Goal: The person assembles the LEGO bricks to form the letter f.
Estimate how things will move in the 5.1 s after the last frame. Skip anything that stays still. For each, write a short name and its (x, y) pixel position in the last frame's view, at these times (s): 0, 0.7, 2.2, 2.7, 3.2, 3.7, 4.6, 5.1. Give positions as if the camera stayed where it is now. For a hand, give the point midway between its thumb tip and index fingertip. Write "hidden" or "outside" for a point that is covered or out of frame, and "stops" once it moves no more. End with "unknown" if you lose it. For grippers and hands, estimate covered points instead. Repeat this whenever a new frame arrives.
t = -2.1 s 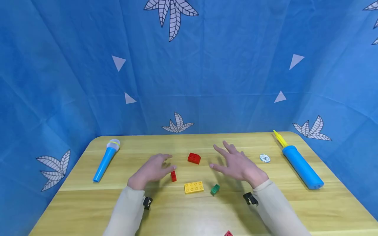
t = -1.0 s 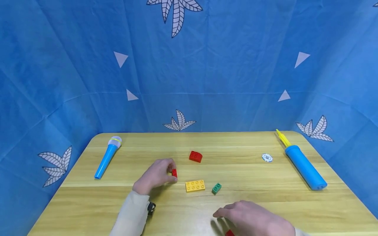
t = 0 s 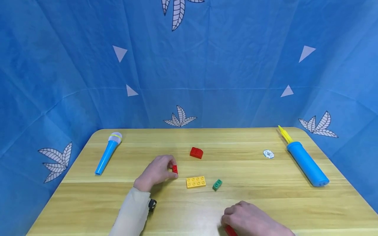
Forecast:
small red brick: (175, 169) (173, 173) (178, 183) hidden hidden hidden hidden hidden
small red brick: (230, 230) (224, 208) (182, 181) (179, 180) stops
left hand: (178, 171) (176, 175) (180, 185) stops
right hand: (227, 233) (223, 211) (184, 185) (181, 186) stops

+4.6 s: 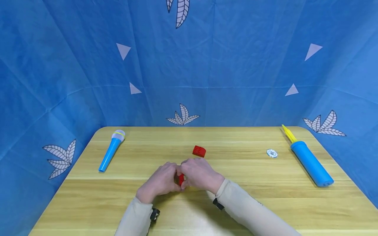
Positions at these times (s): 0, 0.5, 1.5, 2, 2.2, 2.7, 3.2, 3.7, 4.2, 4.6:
flat yellow brick: (196, 180) (196, 180) (196, 180) (198, 179) (198, 180) (198, 181) (192, 174) (187, 175) (182, 176) (183, 176)
right hand: (183, 183) (184, 184) (201, 182) (203, 182) (203, 182) (202, 182) (196, 176) (191, 178) (186, 179) (186, 179)

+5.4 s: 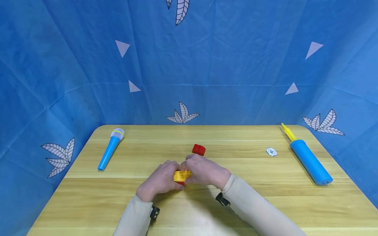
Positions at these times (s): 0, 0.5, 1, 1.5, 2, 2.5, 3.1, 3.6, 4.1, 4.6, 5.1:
small green brick: (218, 184) (218, 184) (218, 184) (218, 184) (218, 184) (220, 181) (220, 180) (219, 180) (205, 172) (191, 171) (183, 173)
right hand: (188, 178) (187, 178) (187, 178) (208, 173) (221, 185) (220, 184) (219, 185) (219, 183) (207, 175) (193, 175) (186, 176)

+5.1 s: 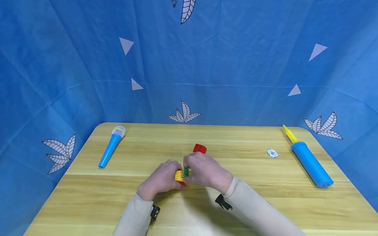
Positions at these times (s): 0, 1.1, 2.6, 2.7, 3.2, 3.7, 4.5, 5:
right hand: (188, 175) (184, 175) (183, 176) (183, 177) (193, 156) (203, 148) (200, 149) (198, 151)

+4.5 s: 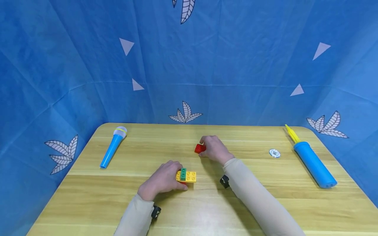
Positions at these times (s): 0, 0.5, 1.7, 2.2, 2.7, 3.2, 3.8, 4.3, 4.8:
curved red brick: (200, 149) (199, 150) (188, 168) stops
right hand: (201, 149) (199, 151) (189, 171) stops

